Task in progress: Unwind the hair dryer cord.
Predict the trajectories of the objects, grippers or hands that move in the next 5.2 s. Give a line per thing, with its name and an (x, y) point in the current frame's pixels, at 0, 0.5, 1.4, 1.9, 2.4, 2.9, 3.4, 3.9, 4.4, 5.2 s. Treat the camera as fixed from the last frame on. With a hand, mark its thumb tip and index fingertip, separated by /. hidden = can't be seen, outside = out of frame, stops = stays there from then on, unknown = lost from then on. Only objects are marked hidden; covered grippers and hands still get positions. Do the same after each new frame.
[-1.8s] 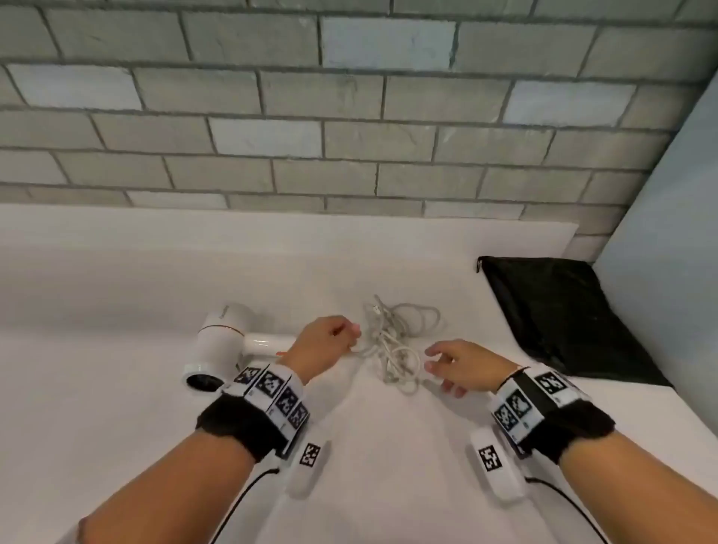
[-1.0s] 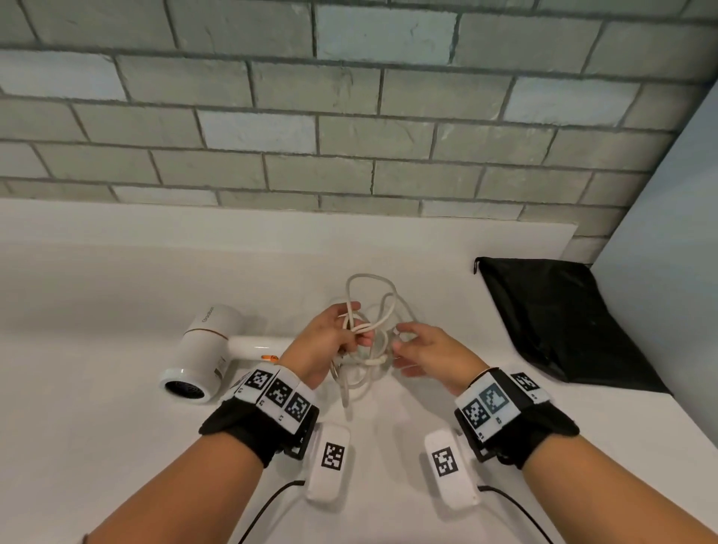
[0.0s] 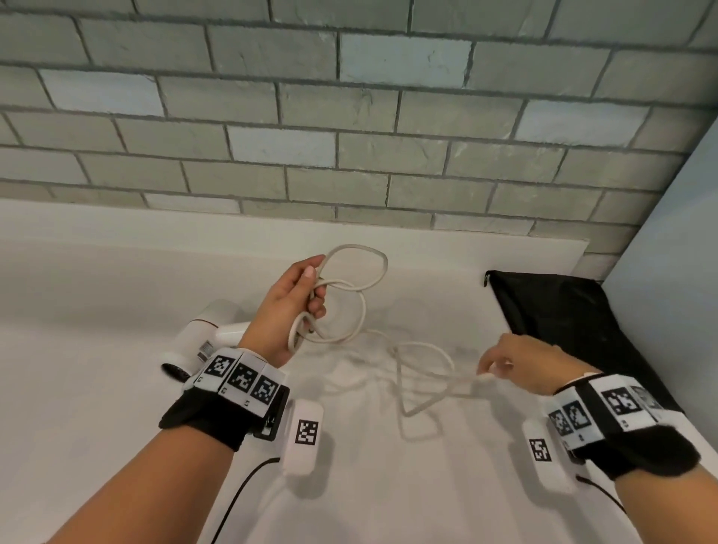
light grey hair dryer cord: (359, 325) (343, 322) (326, 291) (330, 280) (334, 249) (346, 267) (365, 284) (375, 263) (378, 265) (365, 263)
left hand: (312, 268)/(328, 258) (302, 269)/(315, 258) (300, 273)/(310, 254) (308, 266)/(293, 270) (282, 243)/(268, 248) (333, 282)/(336, 261) (337, 272)/(345, 250) (338, 275)/(343, 253) (325, 278)/(328, 261) (302, 281)/(306, 262)
right hand: (492, 360)/(474, 366) (370, 374)/(375, 330) (383, 312)/(375, 297) (374, 310)/(353, 282) (426, 247)/(428, 258) (389, 249)/(382, 247) (430, 293)/(430, 267) (529, 190)/(469, 195) (603, 205)/(557, 225) (599, 225)/(611, 208)

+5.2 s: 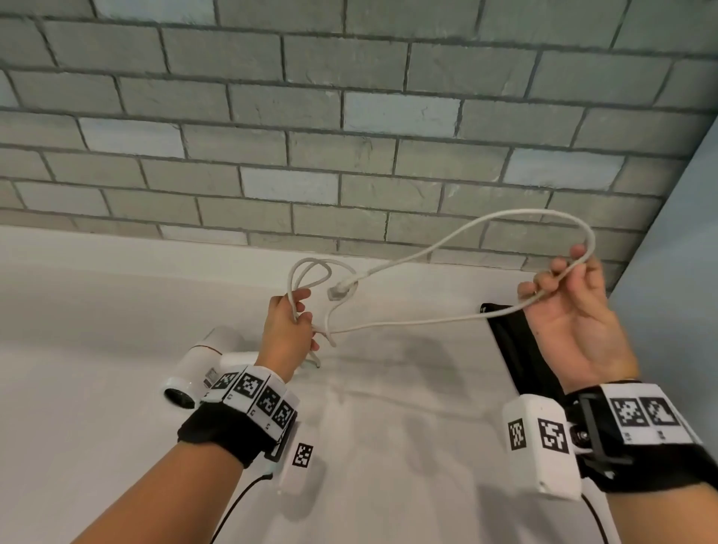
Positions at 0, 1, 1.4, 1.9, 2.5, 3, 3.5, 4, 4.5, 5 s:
light grey hair dryer cord: (359, 294) (343, 312) (365, 295) (407, 295) (404, 306) (383, 314) (373, 331) (370, 309) (365, 331) (365, 314)
left hand: (301, 310)/(306, 292) (326, 299)/(332, 269) (324, 296)/(329, 300) (318, 289)/(324, 287) (392, 302)/(395, 303) (388, 310)/(386, 288) (383, 334)/(387, 339) (348, 283)/(344, 305) (364, 287)/(364, 306) (348, 285)/(351, 315)
right hand: (569, 264)/(576, 250) (369, 333)/(368, 338) (410, 267)/(407, 278) (450, 256)/(446, 256) (436, 267)/(417, 254) (398, 318)/(384, 326) (440, 279)/(464, 282) (539, 208)/(532, 191) (412, 360)/(398, 334) (440, 252)/(426, 266)

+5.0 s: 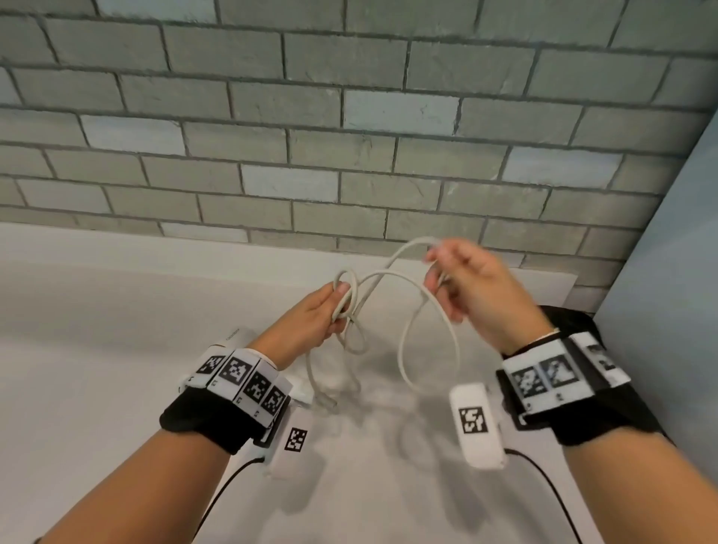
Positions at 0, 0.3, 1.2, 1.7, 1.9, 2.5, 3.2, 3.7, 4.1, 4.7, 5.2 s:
light grey hair dryer cord: (365, 308) (370, 297) (351, 346) (372, 345) (369, 344) (361, 344) (363, 357) (361, 338) (354, 320) (364, 270) (369, 386)
left hand: (347, 280)/(350, 309) (323, 291)/(329, 315) (327, 286)/(332, 316) (333, 284)/(328, 305) (346, 284)/(334, 313) (339, 258)/(336, 300) (345, 283)/(344, 308) (258, 231)/(270, 248) (236, 228)/(249, 238) (265, 250)/(275, 266) (351, 295)/(344, 320)
right hand: (438, 248)/(424, 261) (622, 204)/(609, 199) (370, 311)/(369, 324) (450, 285)/(441, 292) (419, 283)/(412, 252) (376, 339)/(402, 327) (393, 320)/(382, 306) (431, 363)/(452, 368) (470, 306)/(451, 319) (451, 307)/(448, 278) (451, 311)/(441, 296)

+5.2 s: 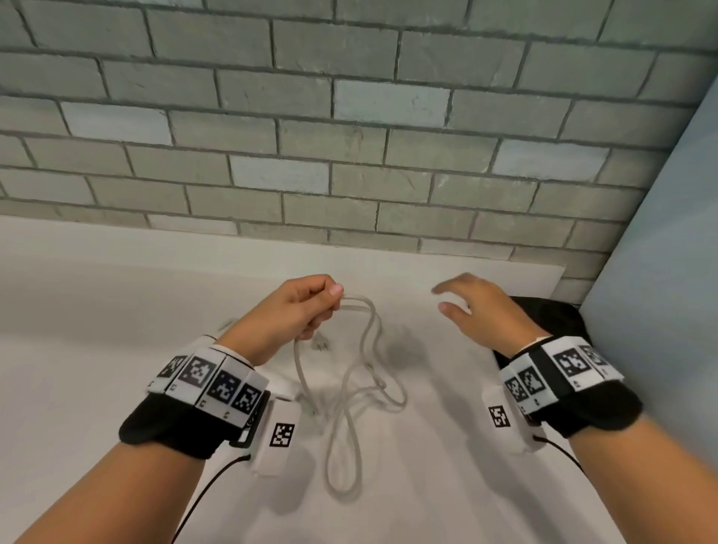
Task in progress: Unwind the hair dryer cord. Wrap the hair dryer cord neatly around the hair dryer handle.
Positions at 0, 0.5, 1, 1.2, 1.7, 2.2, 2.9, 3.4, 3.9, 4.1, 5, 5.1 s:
white hair dryer: (228, 329) (228, 329) (228, 329) (228, 329) (228, 329) (228, 329) (228, 329) hidden hidden hidden (299, 395) (299, 396)
light grey hair dryer cord: (359, 376) (345, 394) (360, 408) (363, 396) (389, 368) (416, 343) (406, 362) (388, 366) (376, 334) (388, 367) (377, 370) (377, 374)
left hand: (341, 286)/(335, 311) (351, 338)/(337, 350) (375, 401)/(364, 386) (347, 372)/(355, 342) (375, 321)/(388, 325) (392, 401)/(410, 361) (374, 329)/(372, 345) (331, 255)/(304, 291) (360, 229)/(354, 252) (342, 256)/(334, 261) (307, 246)/(333, 244) (305, 251)/(334, 245)
right hand: (441, 302)/(431, 287) (372, 381)/(380, 394) (372, 407)/(380, 398) (389, 363)/(370, 351) (437, 269)/(419, 277) (552, 202)/(539, 188) (416, 295)/(400, 273) (504, 219)/(490, 227) (363, 262)/(348, 220) (382, 197)/(375, 213) (354, 308)/(350, 313) (340, 326)/(338, 334)

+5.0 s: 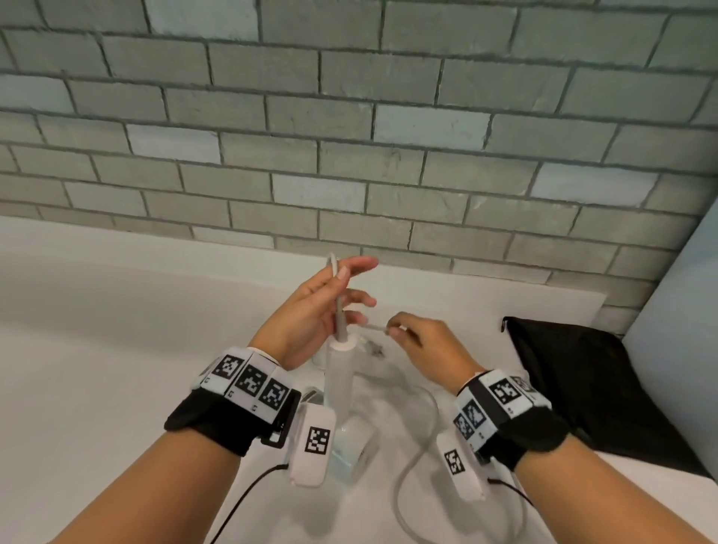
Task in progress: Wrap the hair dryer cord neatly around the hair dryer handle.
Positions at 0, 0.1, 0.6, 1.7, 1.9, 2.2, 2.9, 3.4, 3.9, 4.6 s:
white hair dryer: (344, 415) (345, 416) (346, 414) (352, 407) (328, 381) (321, 371) (353, 419) (298, 367) (318, 392) (331, 418)
light grey hair dryer cord: (415, 393) (416, 397) (410, 393) (349, 320) (349, 324) (371, 301) (341, 298) (337, 313) (359, 312) (326, 274)
left hand: (353, 267)/(377, 265) (351, 271)/(378, 266) (365, 282)/(391, 271) (338, 260)/(353, 275) (330, 256)/(349, 270) (376, 281)/(391, 307) (337, 255)/(353, 278) (340, 264)/(359, 282) (381, 298)/(387, 322) (345, 272)/(355, 240)
right hand: (391, 328)/(386, 332) (377, 346)/(374, 353) (414, 291)/(401, 285) (372, 356)/(360, 353) (397, 357)/(382, 361) (402, 293)/(391, 291) (354, 349)/(342, 342) (405, 348)/(393, 346) (400, 250)/(392, 254) (354, 371)/(340, 359)

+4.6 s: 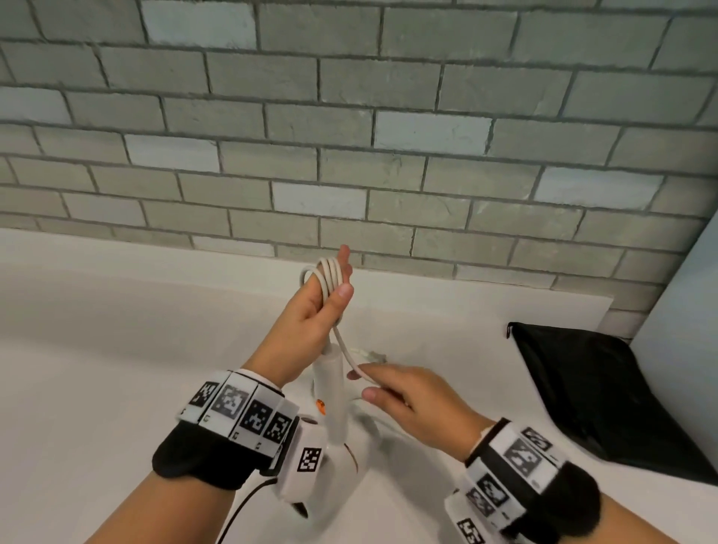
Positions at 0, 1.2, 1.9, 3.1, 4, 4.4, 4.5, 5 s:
white hair dryer: (337, 437) (365, 434) (361, 426) (352, 418) (344, 415) (350, 423) (352, 426) (353, 420)
light grey hair dryer cord: (329, 286) (400, 334) (387, 312) (373, 305) (358, 294) (369, 304) (372, 306) (369, 298)
left hand: (349, 284)/(359, 251) (385, 300)/(381, 328) (375, 285)/(378, 307) (343, 269)/(350, 287) (331, 264)/(338, 283) (343, 273)/(348, 298) (348, 276)/(351, 304) (349, 277)/(360, 299)
right hand: (360, 387)/(345, 373) (418, 297)/(408, 293) (395, 300)/(382, 279) (455, 330)/(458, 340) (485, 352)/(475, 349) (419, 317)/(404, 313) (415, 315)/(404, 309) (385, 308)/(380, 300)

